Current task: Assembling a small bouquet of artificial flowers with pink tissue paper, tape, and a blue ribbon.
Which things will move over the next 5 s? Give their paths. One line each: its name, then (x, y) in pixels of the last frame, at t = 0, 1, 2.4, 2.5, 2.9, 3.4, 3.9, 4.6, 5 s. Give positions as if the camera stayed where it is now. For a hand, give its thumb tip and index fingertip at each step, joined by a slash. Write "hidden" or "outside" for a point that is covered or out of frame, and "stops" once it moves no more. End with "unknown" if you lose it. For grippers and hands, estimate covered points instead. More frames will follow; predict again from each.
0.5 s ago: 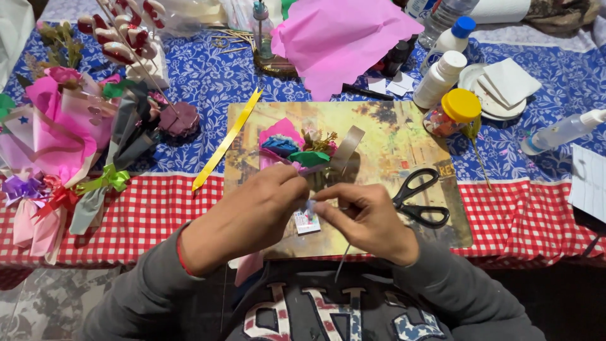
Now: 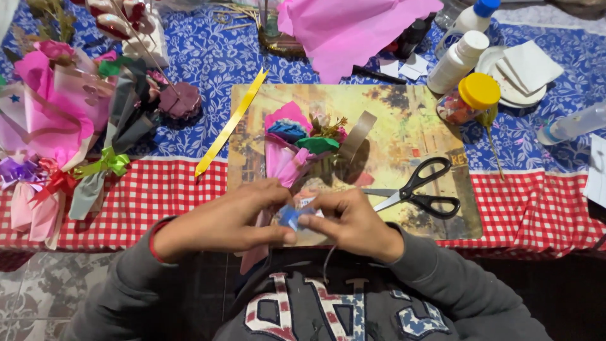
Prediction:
small bouquet with blue flower in pink tissue paper: (289, 159) (289, 159) (291, 155) (296, 151) (325, 146) (359, 144) (357, 142) (365, 154) (444, 282)
blue ribbon bow: (291, 217) (276, 203) (284, 206) (285, 214) (302, 220) (306, 215) (296, 201) (292, 205) (331, 250)
left hand: (293, 236)/(287, 211) (266, 198)/(266, 206) (272, 204)/(278, 202) (274, 207)/(278, 202) (279, 211)/(289, 212) (310, 237)/(314, 210) (306, 212)/(305, 211) (286, 212)/(295, 224) (326, 252)/(322, 253)
right hand: (306, 221)/(304, 218) (284, 204)/(284, 213) (291, 206)/(293, 205) (289, 211)/(286, 201) (314, 215)/(312, 196) (320, 213)/(320, 180) (314, 209)/(317, 193) (354, 204)/(348, 193) (334, 196)/(323, 190)

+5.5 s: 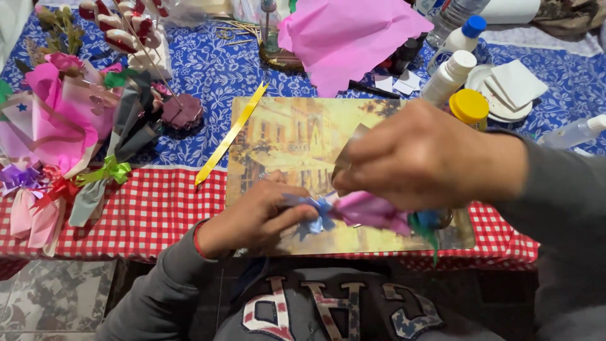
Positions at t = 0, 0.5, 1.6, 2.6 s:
small bouquet with blue flower in pink tissue paper: (383, 210) (369, 156) (354, 136) (410, 221)
blue ribbon bow: (319, 213) (301, 194) (295, 197) (320, 234)
left hand: (313, 219)/(310, 221) (299, 198)/(296, 206) (288, 192)/(298, 205) (320, 233)/(312, 243)
right hand: (352, 196)/(344, 185) (341, 227)/(329, 224) (322, 236)/(311, 227) (341, 191)/(326, 181)

